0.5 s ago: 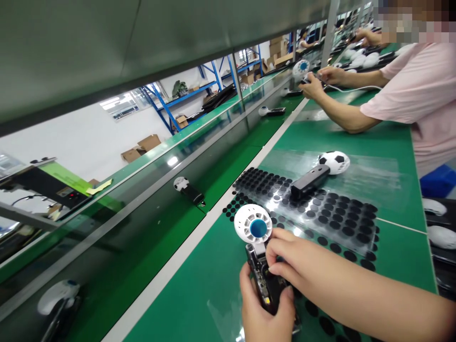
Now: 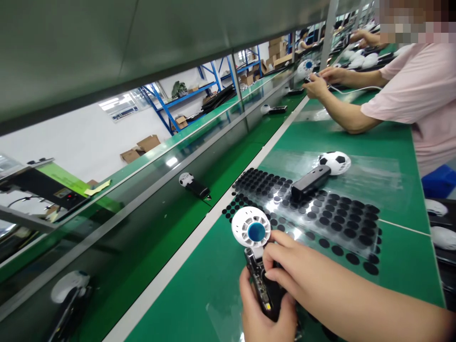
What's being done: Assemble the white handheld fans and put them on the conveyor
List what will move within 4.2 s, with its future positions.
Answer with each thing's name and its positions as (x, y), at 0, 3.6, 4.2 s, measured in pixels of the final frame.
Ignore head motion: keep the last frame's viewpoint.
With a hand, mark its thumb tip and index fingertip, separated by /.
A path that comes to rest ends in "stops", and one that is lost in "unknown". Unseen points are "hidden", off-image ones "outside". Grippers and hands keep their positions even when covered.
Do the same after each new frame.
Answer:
white handheld fan: (256, 258) (201, 174) (201, 174)
white handheld fan: (70, 300) (242, 265) (242, 262)
left hand: (282, 289)/(251, 266) (230, 256)/(233, 248) (239, 258)/(235, 250)

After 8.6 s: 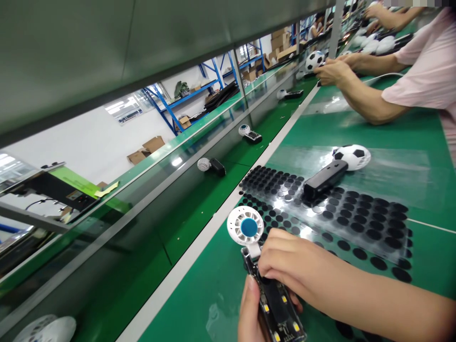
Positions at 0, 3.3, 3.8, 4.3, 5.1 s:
white handheld fan: (259, 266) (248, 135) stops
white handheld fan: hidden (233, 283) (287, 299) (280, 306) (275, 283)
left hand: (262, 271)/(266, 256) (220, 279)/(246, 274) (266, 290)/(311, 301) (279, 305)/(284, 279) (305, 310)/(251, 265)

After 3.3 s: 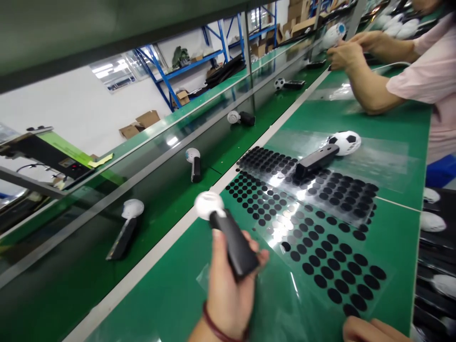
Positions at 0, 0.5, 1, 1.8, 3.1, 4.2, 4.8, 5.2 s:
white handheld fan: (227, 234) (268, 248) (263, 251) (261, 236) (258, 234) (256, 230) (261, 237) (250, 231)
left hand: (216, 230)/(238, 228) (253, 242)/(287, 249) (262, 249)/(268, 235) (281, 255)/(242, 226) (276, 248)/(242, 223) (272, 245)/(242, 227) (251, 248)/(242, 231) (247, 235)/(237, 227)

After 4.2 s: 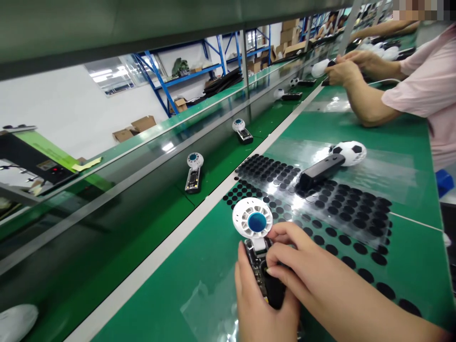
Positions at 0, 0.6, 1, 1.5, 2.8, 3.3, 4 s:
white handheld fan: (259, 252) (264, 260) (251, 252) (190, 200) (238, 126) stops
white handheld fan: (194, 172) (194, 172) (194, 172) (194, 172) (266, 290) (267, 291) (266, 298)
left hand: (279, 271)/(241, 245) (253, 274)/(241, 250) (249, 260)/(235, 245) (189, 196)/(186, 198) (251, 273)/(255, 262) (250, 277)/(253, 262) (274, 290)/(247, 261)
right hand: (278, 260)/(275, 280) (287, 280)/(268, 259) (292, 285)/(275, 241) (218, 166)/(218, 157) unknown

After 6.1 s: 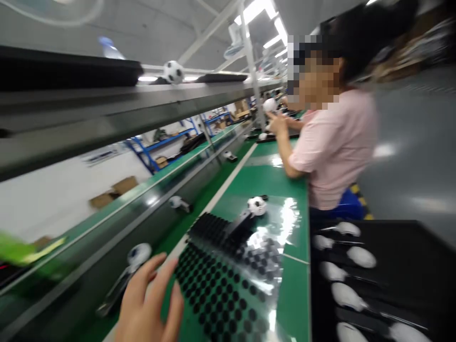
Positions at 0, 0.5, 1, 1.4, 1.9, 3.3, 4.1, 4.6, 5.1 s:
white handheld fan: (127, 276) (138, 265) (167, 320) (168, 330) (165, 332) outside outside outside (130, 324)

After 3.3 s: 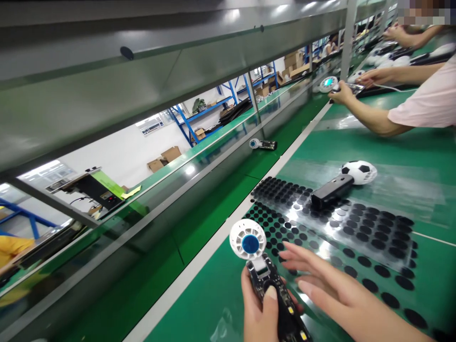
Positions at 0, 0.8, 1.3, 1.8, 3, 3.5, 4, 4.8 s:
white handheld fan: (265, 277) (275, 280) (274, 278) (232, 248) (200, 212) stops
soccer-ball pattern handheld fan: (343, 183) (343, 183) (343, 183) (343, 183) (290, 284) (290, 290) (296, 300) (295, 296)
left hand: (268, 278)/(254, 266) (251, 284)/(264, 262) (254, 278)/(264, 261) (235, 242)/(227, 237) (276, 278)/(280, 273) (277, 289)/(279, 277) (276, 287)/(275, 276) (283, 294)/(281, 276)
right hand: (299, 276)/(282, 250) (281, 297)/(262, 256) (279, 276)/(264, 252) (348, 210)/(340, 193) unknown

